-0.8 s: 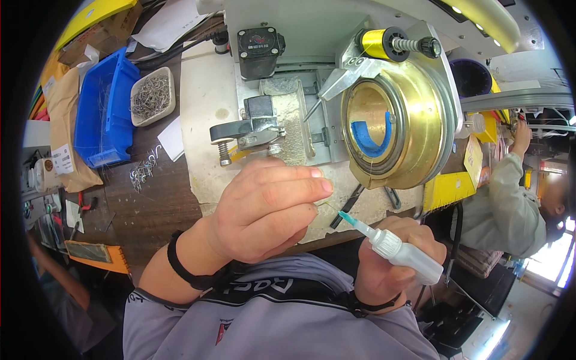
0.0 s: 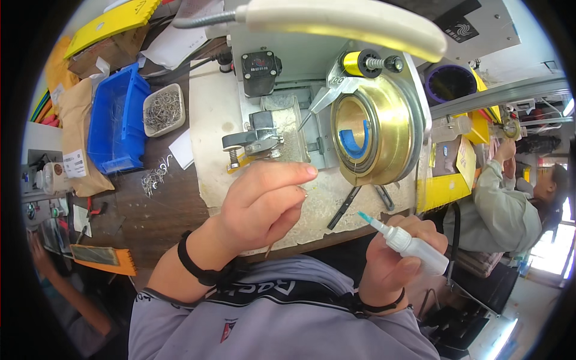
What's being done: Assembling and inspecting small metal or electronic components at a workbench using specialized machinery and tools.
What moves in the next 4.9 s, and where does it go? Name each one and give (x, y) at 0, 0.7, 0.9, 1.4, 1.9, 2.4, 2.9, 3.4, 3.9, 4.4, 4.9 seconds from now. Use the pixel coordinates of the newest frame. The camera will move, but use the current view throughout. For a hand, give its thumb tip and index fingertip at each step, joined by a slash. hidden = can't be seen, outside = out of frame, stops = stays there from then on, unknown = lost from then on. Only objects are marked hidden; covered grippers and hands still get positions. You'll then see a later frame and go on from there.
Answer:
white glue bottle with teal nozzle: (412, 247) (505, 137) (492, 124) (476, 123) stops
black utility knife: (344, 208) (344, 208) (344, 208) (344, 208) (344, 208) (389, 254) (371, 241) (364, 242) (397, 257) (349, 210) (336, 208)
small metal hook with thin line: (304, 191) (310, 185) (312, 183) (316, 179) (316, 178) (314, 193) (315, 194) (315, 194) (318, 195) (305, 195) (315, 183)
left hand: (297, 195)/(303, 194) (283, 186)/(285, 187) (287, 186)/(289, 187) (295, 186)/(297, 189) (294, 193)/(296, 194) (299, 199)/(302, 199) (298, 199)/(305, 199) (299, 196)/(306, 196) (301, 199)/(311, 200) (297, 197)/(298, 199) (294, 180)/(300, 189)
right hand: (409, 265)/(416, 233) (500, 128)/(496, 129) (482, 116)/(481, 121) (454, 152)/(458, 150) (348, 219)/(348, 209) (367, 283)/(402, 245) (342, 263)/(375, 231) (336, 257)/(365, 229) (370, 269)/(400, 244) (343, 233)/(337, 213) (337, 227)/(336, 210)

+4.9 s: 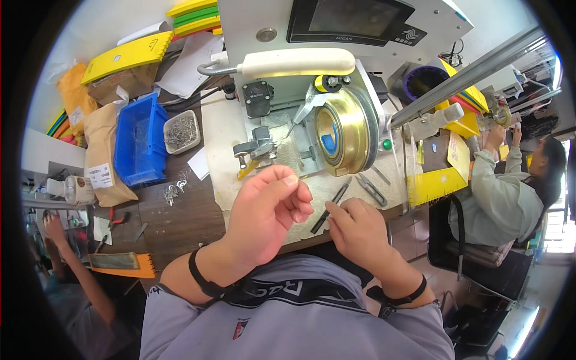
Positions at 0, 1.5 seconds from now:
small metal hook with thin line: (304, 177) (425, 186)
left hand: (287, 176)/(293, 183) (279, 230)/(299, 241)
right hand: (334, 222)/(331, 206) (433, 189)/(437, 172)

